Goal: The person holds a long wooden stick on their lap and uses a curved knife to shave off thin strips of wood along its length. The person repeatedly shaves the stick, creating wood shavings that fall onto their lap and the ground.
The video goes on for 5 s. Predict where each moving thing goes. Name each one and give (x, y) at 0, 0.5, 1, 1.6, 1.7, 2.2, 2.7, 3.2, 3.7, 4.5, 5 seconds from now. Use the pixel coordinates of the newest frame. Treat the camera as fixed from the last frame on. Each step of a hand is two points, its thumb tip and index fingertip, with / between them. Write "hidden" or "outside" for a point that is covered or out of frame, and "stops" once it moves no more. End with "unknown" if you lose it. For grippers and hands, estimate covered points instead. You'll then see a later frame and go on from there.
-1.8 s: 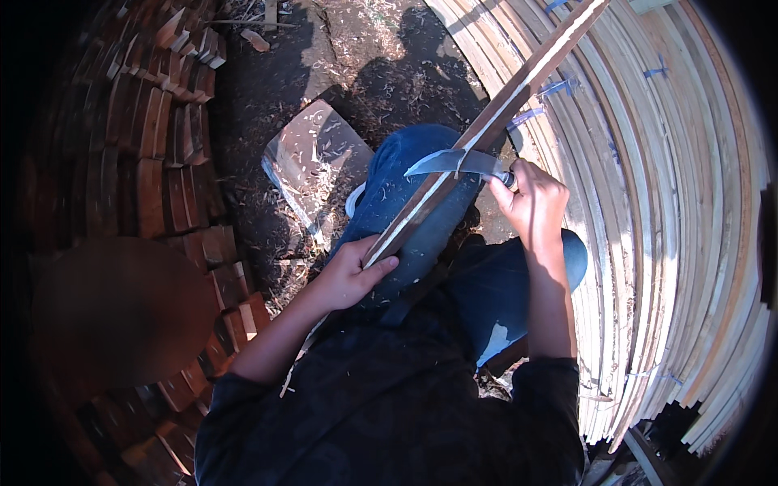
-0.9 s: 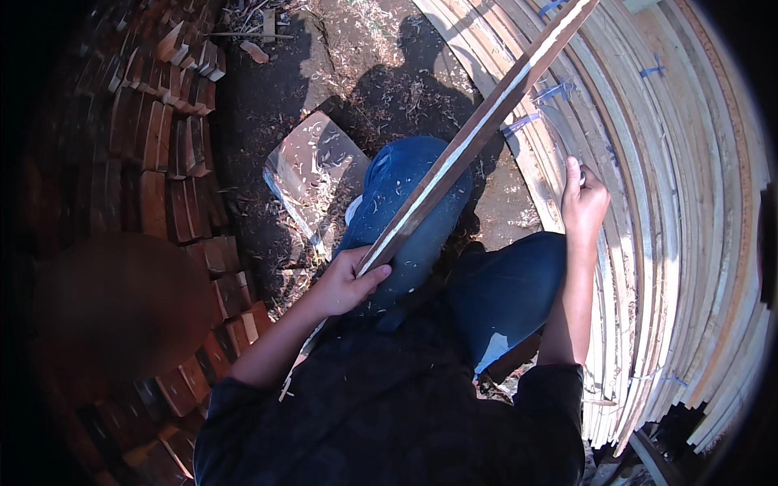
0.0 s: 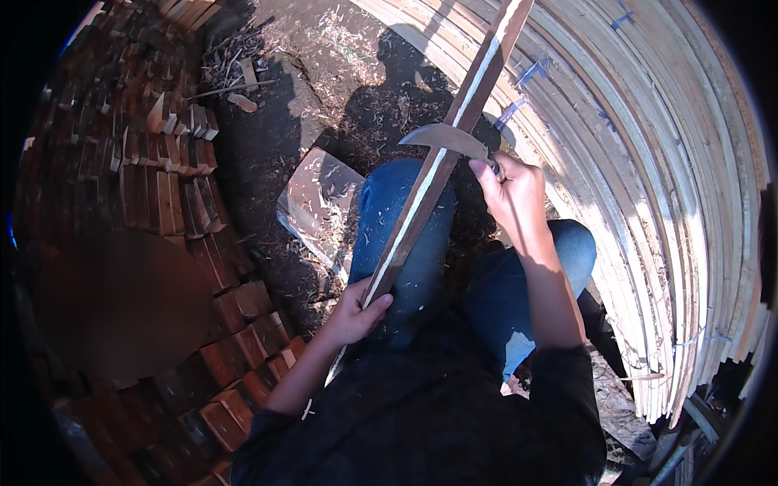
long brown wooden stick: (452, 129) (447, 136) (445, 134) (454, 136) (453, 134) (461, 134) (464, 139) (470, 128) (456, 133) (460, 130) (453, 134)
curved knife: (459, 141) (561, 90) (442, 209) (447, 222) (454, 211) (430, 244) (430, 234) (448, 190) (454, 189) (460, 182) (429, 217)
right hand: (477, 158)/(503, 170) (560, 99)/(571, 130) (451, 219)/(488, 226) (456, 234)/(497, 235) (466, 222)/(507, 225) (442, 251)/(481, 252) (453, 231)/(494, 233) (459, 206)/(498, 213) (463, 207)/(496, 212) (468, 199)/(504, 203) (451, 220)/(490, 218)

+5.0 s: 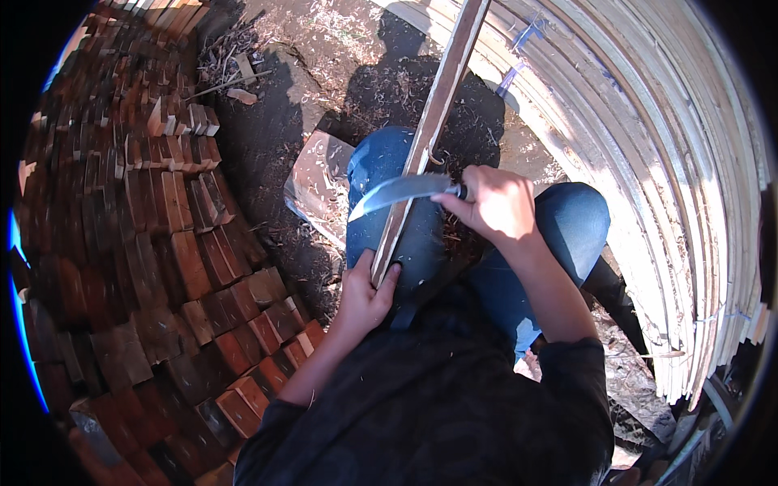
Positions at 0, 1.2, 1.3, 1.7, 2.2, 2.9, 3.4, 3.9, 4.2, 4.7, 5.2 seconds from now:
curved knife: (422, 186) (422, 181) (461, 133) (456, 133) (423, 187) (415, 171) (481, 81) (524, 20) (501, 31) (469, 59) (510, 4)
left hand: (397, 263)/(384, 268) (399, 263)/(383, 270) (401, 264)/(384, 271) (401, 265)/(383, 274) (400, 264)/(383, 273) (400, 265)/(383, 272) (399, 265)/(382, 273) (398, 265)/(381, 273) (395, 268)/(376, 277) (387, 268)/(374, 273) (383, 272)/(381, 267)
right hand: (445, 187)/(488, 183) (453, 172)/(495, 178) (468, 154)/(509, 166) (465, 153)/(502, 174) (436, 198)/(478, 196) (436, 177)/(481, 172) (488, 107)/(530, 121) (522, 48)/(555, 78) (505, 69)/(545, 94) (506, 55)/(537, 77) (517, 26)/(536, 56)

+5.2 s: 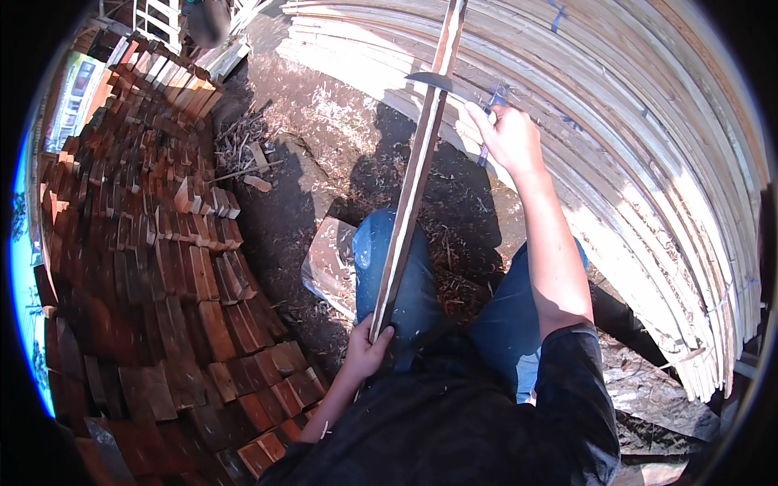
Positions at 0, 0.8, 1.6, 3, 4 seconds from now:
long brown wooden stick: (417, 170) (419, 169) (416, 169) (400, 174) (417, 187)
curved knife: (459, 90) (446, 135) (449, 115) (484, 77) (423, 158)
right hand: (466, 108)/(489, 128) (464, 137)/(490, 148) (456, 126)/(487, 140) (488, 93)/(498, 122) (440, 180)/(459, 185)

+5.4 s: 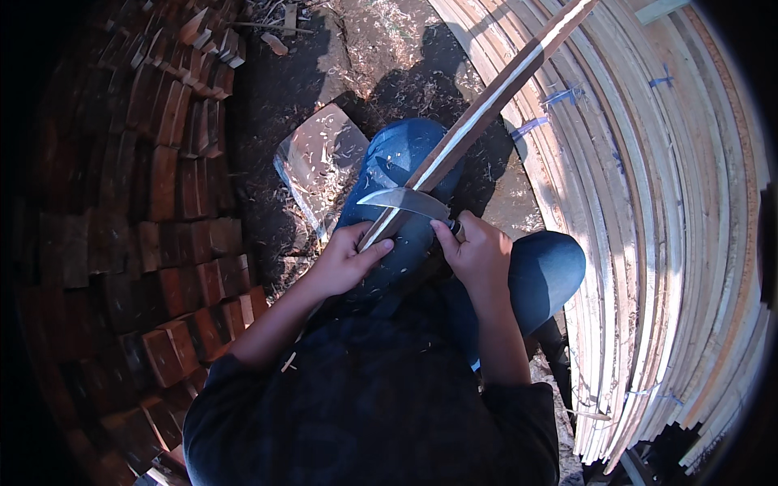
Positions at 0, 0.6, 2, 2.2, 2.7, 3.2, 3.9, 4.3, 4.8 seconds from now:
long brown wooden stick: (472, 124) (477, 130) (484, 139) (484, 144) (490, 141) (486, 139) (487, 132) (476, 135) (478, 134)
curved knife: (421, 204) (415, 214) (486, 169) (437, 215) (503, 164) (491, 160) (493, 150) (476, 152) (500, 134)
right hand: (431, 224)/(462, 241) (427, 233)/(460, 250) (488, 195)/(515, 212) (442, 234)/(479, 248) (506, 182)/(537, 198) (495, 174)/(529, 193) (502, 164)/(534, 179) (477, 178)/(510, 194) (497, 161)/(522, 183)

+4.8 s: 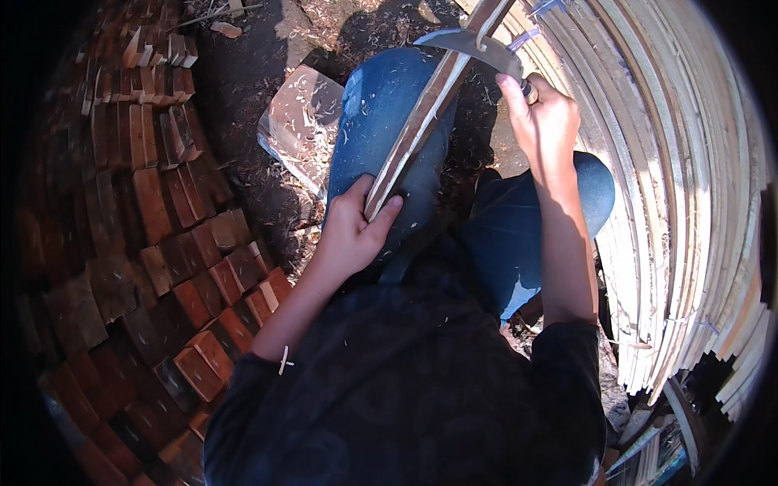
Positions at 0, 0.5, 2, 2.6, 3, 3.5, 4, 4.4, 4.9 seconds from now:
long brown wooden stick: (459, 55) (459, 54) (449, 49) (467, 42) (471, 37) (468, 25) (475, 30) (445, 38) (460, 34)
curved knife: (486, 50) (506, 35) (463, 12) (449, 90) outside outside outside outside (673, 18)
left hand: (397, 202)/(381, 203) (397, 196)/(379, 200) (395, 196)/(380, 204) (396, 199)/(382, 205) (394, 193)/(382, 198) (394, 185)/(388, 188) (394, 196)/(383, 200) (387, 197)/(379, 209) (385, 204)/(376, 206)
right hand: (490, 80)/(526, 101) (514, 51)/(561, 62) (472, 46)/(515, 60) (460, 97)/(506, 85) (509, 35)/(539, 50) (488, 25)/(530, 45) outside/(580, 16) (501, 15)/(541, 30) (666, 27)/(657, 47)

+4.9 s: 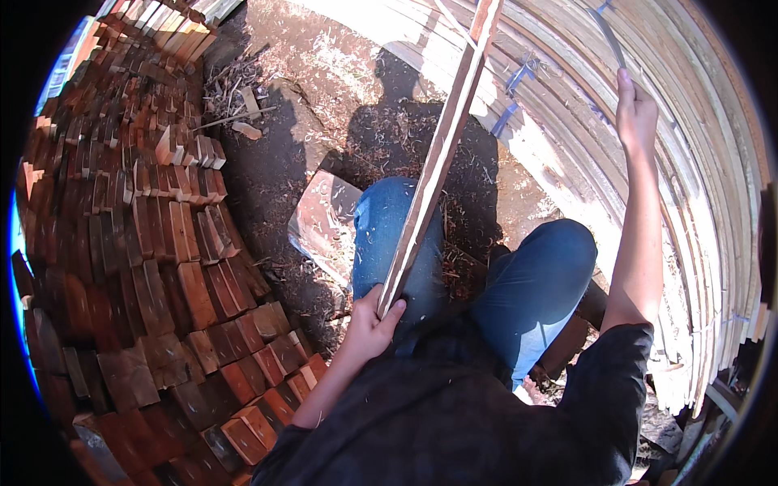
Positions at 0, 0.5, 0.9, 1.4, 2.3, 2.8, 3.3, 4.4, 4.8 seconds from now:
long brown wooden stick: (442, 143) (455, 149) (470, 149) (426, 138) (434, 157) (439, 158) (445, 159) (427, 146) (439, 153)
curved knife: (615, 51) (558, 38) (523, 86) (485, 115) (435, 203) (436, 205) (501, 117) (460, 162) (516, 114)
left hand: (403, 300)/(396, 301) (409, 301)/(394, 309) (411, 301)/(399, 306) (394, 301)/(399, 297) (398, 311)/(397, 325) (395, 312)/(394, 328) (396, 312)/(396, 324) (388, 313)/(383, 327) (392, 314)/(387, 323)
right hand: (610, 67)/(609, 90) (552, 67)/(575, 96) (530, 110)/(540, 137) (502, 148)/(518, 143) (455, 223)/(473, 222) (457, 217)/(484, 212) (515, 148)/(539, 157) (478, 173)/(510, 171) (526, 136)/(553, 156)

